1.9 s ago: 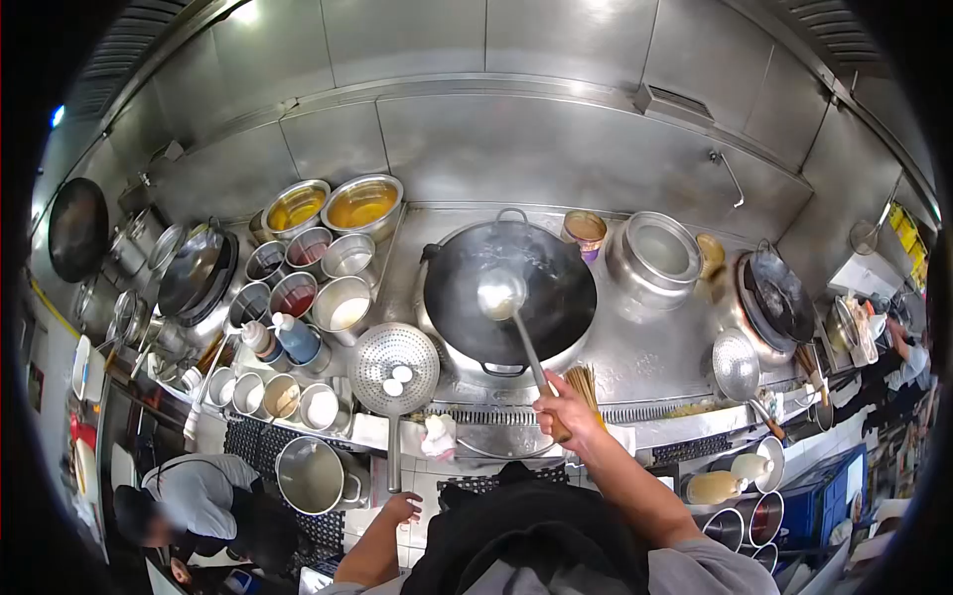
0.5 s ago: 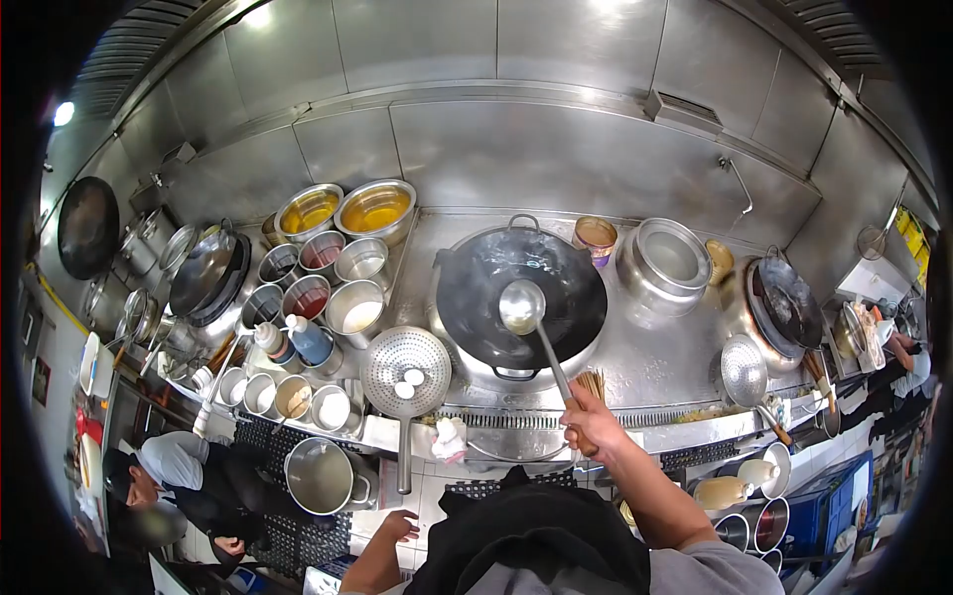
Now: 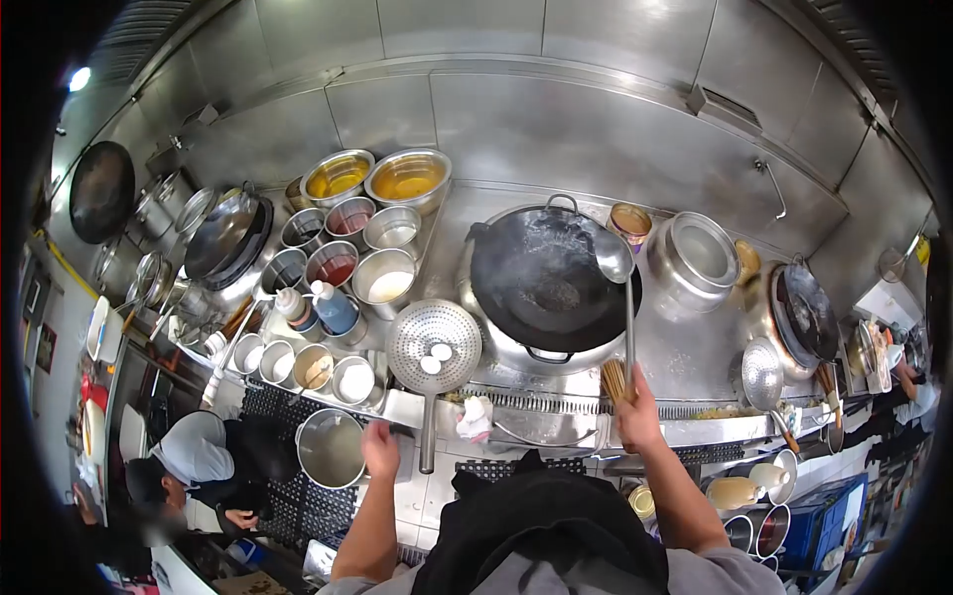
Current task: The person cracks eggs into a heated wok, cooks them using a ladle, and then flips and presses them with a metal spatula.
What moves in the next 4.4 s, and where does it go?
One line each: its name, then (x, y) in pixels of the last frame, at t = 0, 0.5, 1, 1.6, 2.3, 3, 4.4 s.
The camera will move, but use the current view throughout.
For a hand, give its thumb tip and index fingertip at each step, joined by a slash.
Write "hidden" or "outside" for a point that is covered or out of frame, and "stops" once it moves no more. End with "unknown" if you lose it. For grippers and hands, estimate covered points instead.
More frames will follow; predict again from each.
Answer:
long steel ladle with wooden handle: (630, 311) (678, 395) (653, 399) (660, 376) stops
white egg: (441, 353) (443, 348) (463, 363) (612, 384) (661, 307) (658, 304) (575, 278)
white egg: (430, 364) hidden hidden (504, 399) (473, 400) (464, 422) (450, 443)
left hand: (387, 432)/(386, 424) (448, 370)/(451, 341) (466, 375)/(467, 353) (516, 406)/(511, 401) (482, 404)/(476, 398) (477, 409)/(472, 403) (460, 431)/(457, 424)
right hand: (622, 399)/(636, 362) (660, 481)/(674, 448) (626, 469)/(631, 447) (608, 381)/(608, 377) (653, 300)/(661, 295) (658, 298)/(660, 289) (567, 275)/(576, 270)

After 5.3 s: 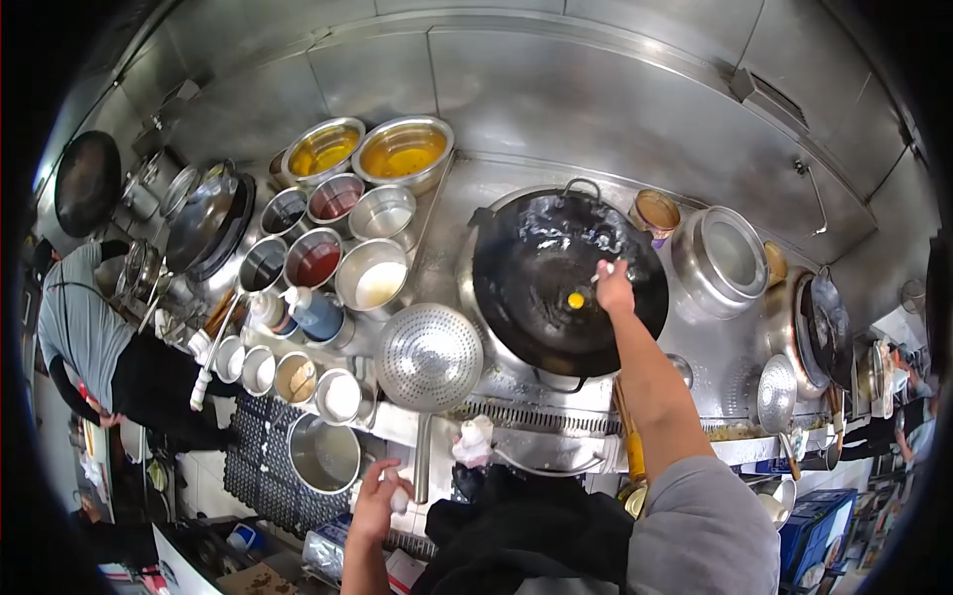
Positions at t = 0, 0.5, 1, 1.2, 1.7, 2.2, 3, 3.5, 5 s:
white egg: (606, 269) (433, 359) (427, 373) stops
white egg: (399, 500) (402, 400) (672, 323) (672, 321) (578, 265) (545, 250) (441, 365) stops
left hand: (396, 473)/(398, 464) (415, 410)/(400, 388) (455, 417)/(442, 381) (433, 436)/(423, 408) (419, 468)/(409, 444) (413, 483)/(392, 452) (226, 357)/(226, 358) (233, 357)/(230, 357) (579, 264)/(578, 265)
right hand: (602, 263)/(617, 264) (426, 355)/(443, 341) (667, 327)/(683, 310) (673, 328)/(690, 311) (571, 266)/(580, 257) (540, 254)/(557, 239) (437, 376)/(431, 350) (468, 414)/(466, 393) (706, 472)/(708, 454)

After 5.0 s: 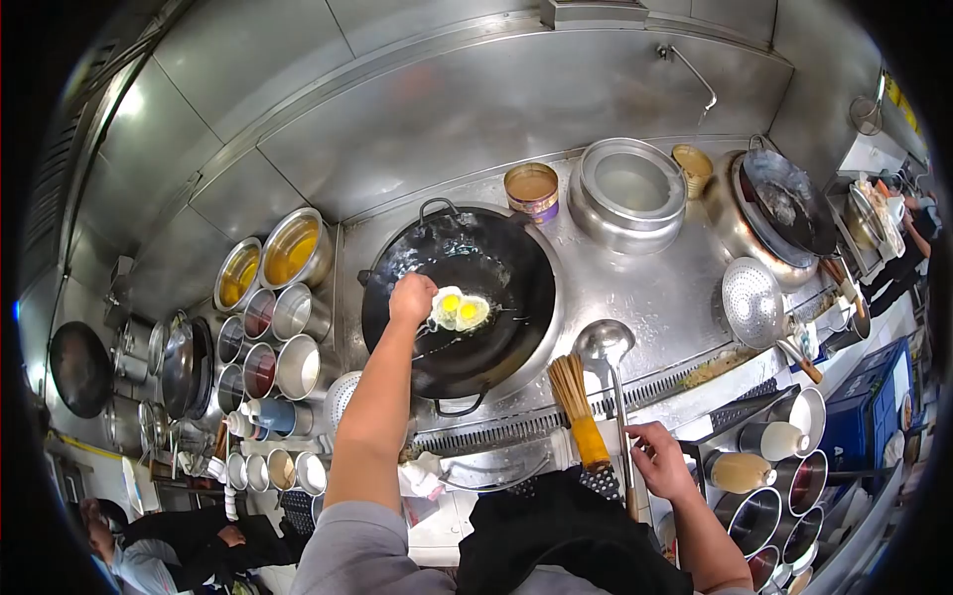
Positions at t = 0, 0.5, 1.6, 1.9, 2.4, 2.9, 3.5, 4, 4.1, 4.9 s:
white egg: (370, 430) (370, 430) (370, 430) (370, 430) (370, 430) (370, 430) (370, 430) (429, 474) (445, 485) (628, 571)
white egg: (377, 420) (377, 420) (377, 420) (377, 420) (377, 420) (377, 420) (377, 420) (433, 464) (448, 475) (615, 565)
left hand: (432, 290)/(433, 291) (439, 272)/(437, 271) (434, 282)/(435, 284) (434, 279)/(422, 280) (442, 287)/(434, 277) (424, 291)/(420, 289) (374, 340)/(351, 314) (388, 430)/(379, 414) (387, 434)/(379, 420) (639, 575)/(650, 570)
right hand: (635, 453)/(630, 432) (644, 460)/(637, 440) (665, 465)/(662, 446) (660, 467)/(657, 449) (672, 467)/(669, 448) (674, 463)/(668, 448) (633, 455)/(624, 440) (564, 500)/(555, 486) (555, 518)/(548, 503) outside

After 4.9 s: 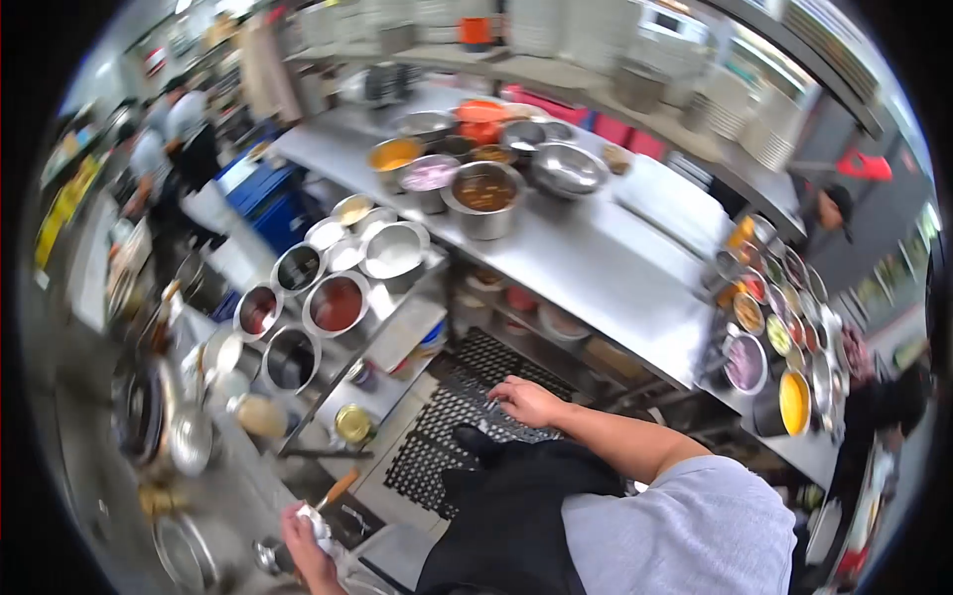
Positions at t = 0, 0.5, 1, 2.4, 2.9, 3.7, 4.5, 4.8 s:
long steel ladle with wooden handle: (302, 525) (302, 525) (302, 525) (302, 525) (302, 525) (190, 530) (206, 537) (218, 538)
white egg: (314, 524) (652, 269) (745, 292) hidden hidden hidden hidden hidden
white egg: (320, 534) (651, 276) (744, 293) hidden hidden hidden hidden hidden
left hand: (305, 518)/(302, 507) (637, 284)/(634, 282) (728, 318)/(731, 304) (441, 320)/(429, 312) outside (233, 582)/(232, 586) (215, 548)/(219, 543) (181, 549)/(183, 542)
right hand: (506, 406)/(492, 396) (669, 342)/(664, 331) (733, 321)/(717, 302) (723, 264)/(703, 272) (310, 515)/(278, 514) (199, 533)/(178, 532) (196, 522)/(200, 526) (207, 528)/(215, 535)

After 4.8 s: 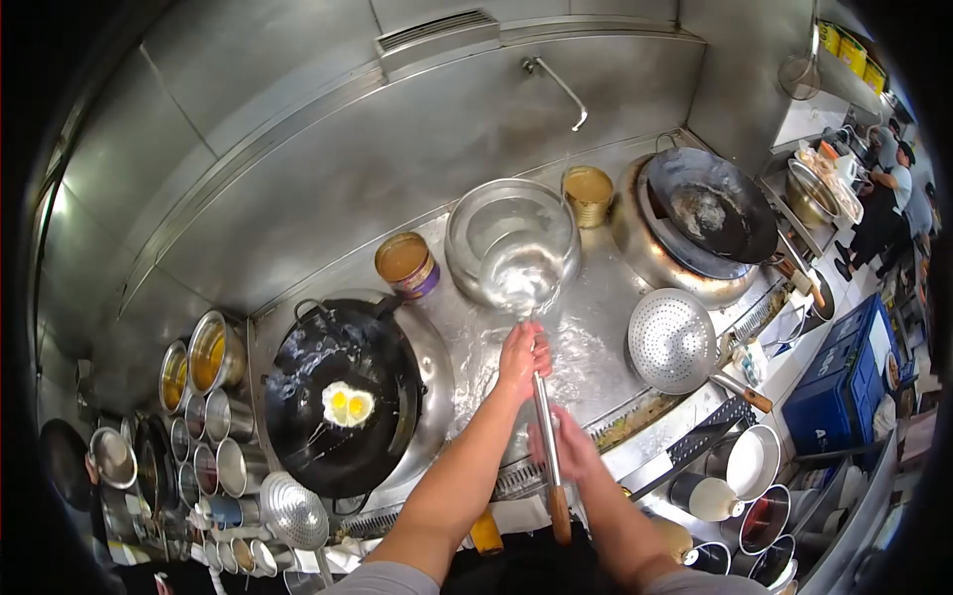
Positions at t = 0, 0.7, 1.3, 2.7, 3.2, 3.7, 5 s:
long steel ladle with wooden handle: (538, 372) (561, 328) (524, 409) (487, 466) (487, 466) (487, 466) (504, 443)
large white towel: hidden hidden hidden (428, 588) (448, 567) (448, 571) hidden
left hand: (527, 321)/(539, 329) (546, 272)/(562, 299) (405, 584)/(409, 583) (419, 592)/(429, 577) (461, 578)/(470, 570) (450, 575)/(447, 570) outside
right hand: (557, 418)/(544, 404) (563, 414)/(554, 427) (554, 492)/(561, 462) (457, 572)/(443, 565) (457, 581)/(463, 565) outside/(444, 585) (530, 552)/(539, 546)

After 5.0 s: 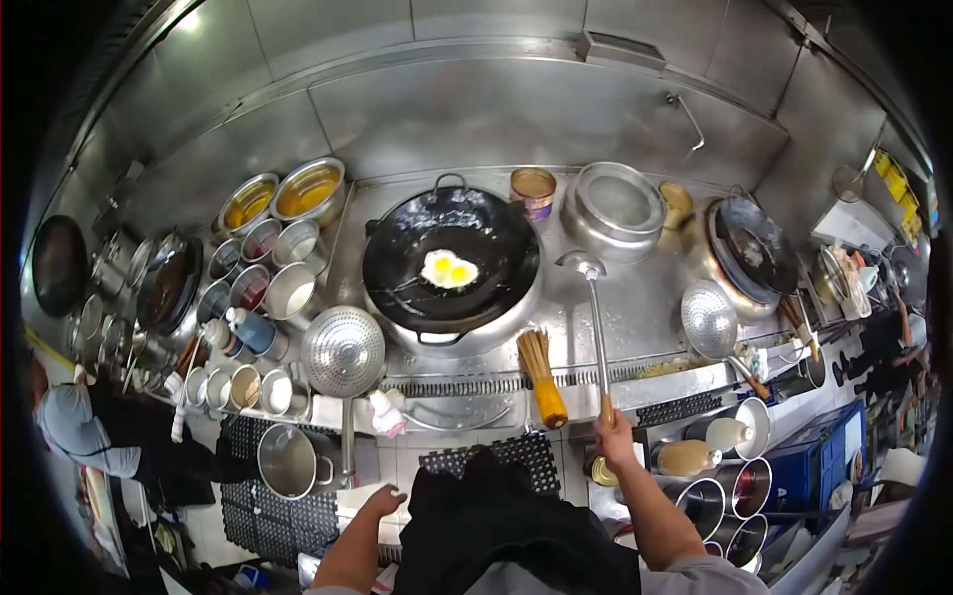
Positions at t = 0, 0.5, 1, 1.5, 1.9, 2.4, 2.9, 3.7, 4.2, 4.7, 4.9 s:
long steel ladle with wooden handle: (597, 323) (600, 302) (582, 288) (450, 299) (432, 313) (443, 328) (414, 331) (499, 290) (507, 282) (463, 283) (457, 283)
large black two-handled wok: (451, 260) (451, 260) (451, 260) (447, 260) (434, 261) stops
left hand: (408, 496)/(395, 488) (395, 506)/(400, 498) (424, 339)/(425, 327) (444, 342)/(443, 346) (431, 355)/(434, 339) (399, 417)/(407, 398) (373, 416)/(377, 399) (410, 361)/(411, 350) (444, 346)/(441, 348) stops
right hand: (593, 422)/(601, 419) (586, 371)/(594, 361) (570, 392)/(576, 368) (461, 366)/(466, 326) (441, 380)/(446, 338) (472, 405)/(472, 363) (432, 414)/(437, 369) (501, 369)/(509, 328) (510, 346)/(517, 307) (453, 330)/(469, 302) (457, 331)/(467, 304)

